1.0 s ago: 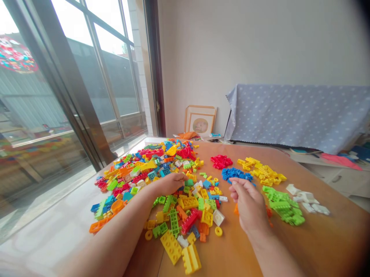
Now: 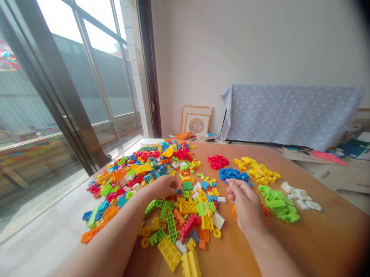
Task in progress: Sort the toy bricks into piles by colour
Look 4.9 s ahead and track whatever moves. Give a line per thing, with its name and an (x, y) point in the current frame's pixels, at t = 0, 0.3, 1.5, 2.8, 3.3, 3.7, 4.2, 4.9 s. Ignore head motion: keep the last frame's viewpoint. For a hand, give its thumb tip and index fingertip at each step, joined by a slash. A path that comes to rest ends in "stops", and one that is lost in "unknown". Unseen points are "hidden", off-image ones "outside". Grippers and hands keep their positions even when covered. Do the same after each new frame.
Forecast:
left hand: (177, 192)/(175, 190) (177, 188)/(178, 186) (173, 182)/(178, 176) (159, 180)/(162, 176) (173, 175)/(177, 177) (172, 175)/(173, 183) (167, 175)/(168, 176) (147, 162)/(147, 158)
right hand: (231, 182)/(229, 181) (230, 182)/(228, 182) (228, 183)/(225, 183) (217, 190)/(214, 189) (217, 190)/(214, 189) (217, 190)/(214, 189) (215, 190)/(212, 190) (175, 177)/(173, 171)

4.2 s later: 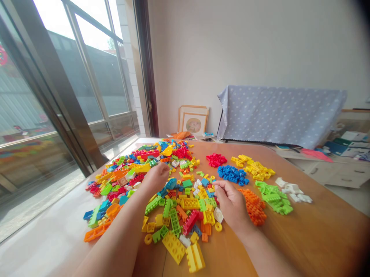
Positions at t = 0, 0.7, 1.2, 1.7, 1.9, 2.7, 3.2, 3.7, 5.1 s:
small blue bricks: hidden hidden hidden hidden (184, 175) (188, 173) (186, 177) (186, 178) (241, 180)
left hand: (169, 173)/(169, 173) (148, 160)/(148, 156) (147, 161)/(147, 157) (156, 162)/(156, 159) (163, 165)/(164, 163) (179, 175)/(180, 168) (176, 174)/(176, 165) (182, 177)/(181, 162) (184, 176)/(185, 171)
right hand: (217, 186)/(213, 186) (176, 175)/(174, 169) (159, 170)/(157, 166) (179, 175)/(178, 175) (184, 171)/(183, 171) (184, 168)/(185, 170) (184, 170)/(185, 171) (184, 173)/(186, 175) (240, 179)/(243, 177)

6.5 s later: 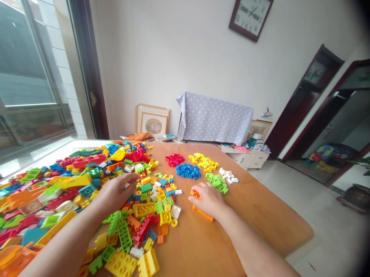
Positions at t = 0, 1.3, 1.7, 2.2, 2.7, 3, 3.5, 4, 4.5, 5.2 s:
left hand: (138, 184)/(139, 180) (137, 184)/(138, 182) (137, 183)/(137, 181) (135, 184)/(135, 182) (135, 184)/(135, 183) (134, 184)/(135, 183) (126, 183)/(127, 181) (132, 190)/(135, 186) (119, 184)/(124, 182) (142, 211)/(146, 204)
right hand: (191, 198)/(194, 194) (210, 179)/(211, 177) (208, 166)/(208, 167) (203, 162)/(202, 161) (197, 158)/(197, 158) (196, 158)/(196, 158) (198, 155)/(197, 155) (203, 157)/(200, 155) (210, 164)/(209, 163) (194, 174)/(192, 174)

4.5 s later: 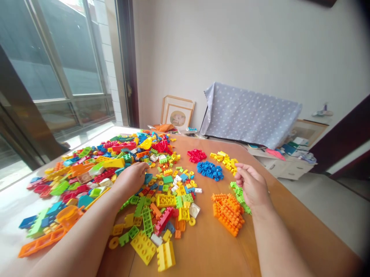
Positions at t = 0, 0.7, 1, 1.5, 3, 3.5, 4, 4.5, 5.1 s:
long yellow brick: (166, 200) (166, 200) (167, 200) (152, 176) (101, 201) (101, 201) (101, 201) (101, 201) hidden
left hand: (145, 171)/(150, 170) (163, 201)/(167, 195) (162, 202)/(167, 196) (152, 172)/(150, 175) (186, 169)/(184, 171) (195, 194)/(197, 188) (195, 190)/(197, 183) (184, 176)/(182, 175) (182, 175)/(179, 174)
right hand: (238, 169)/(237, 166) (218, 176)/(216, 175) (215, 179)/(213, 179) (197, 220)/(197, 223) (192, 208)/(188, 206) (195, 191)/(193, 194) (198, 185)/(197, 187) (232, 168)/(230, 168) (229, 169)/(227, 167)

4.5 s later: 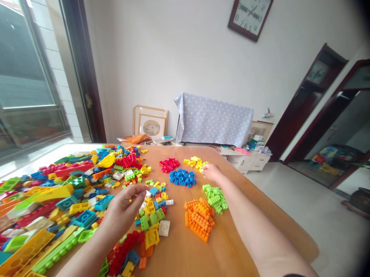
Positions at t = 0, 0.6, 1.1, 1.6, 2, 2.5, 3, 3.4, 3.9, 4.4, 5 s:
bunch of flat yellow bricks: hidden hidden hidden hidden hidden hidden hidden hidden (193, 156) (193, 155) (176, 151)
right hand: (202, 173)/(201, 173) (201, 174)/(200, 172) (206, 166)/(203, 165) unknown

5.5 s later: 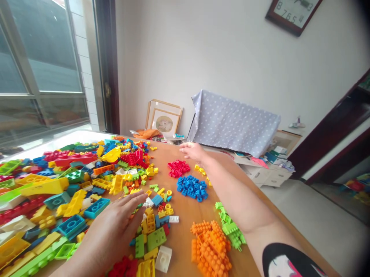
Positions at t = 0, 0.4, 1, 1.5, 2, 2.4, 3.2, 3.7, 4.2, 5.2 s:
yellow knobbly brick: hidden (197, 167) (190, 159) (116, 183) stops
left hand: (146, 211)/(149, 197) (140, 206)/(140, 196) (141, 205)/(140, 199) (138, 204)/(139, 196) (136, 202)/(135, 199) stops
right hand: (182, 151)/(180, 148) (199, 172)/(196, 166) (189, 153)/(187, 152) (209, 152)/(208, 151) (224, 175)/(227, 175) (222, 170)/(225, 175) (223, 181)/(226, 180) (221, 169)/(220, 172) (217, 168)/(219, 170) (218, 176)/(218, 174)

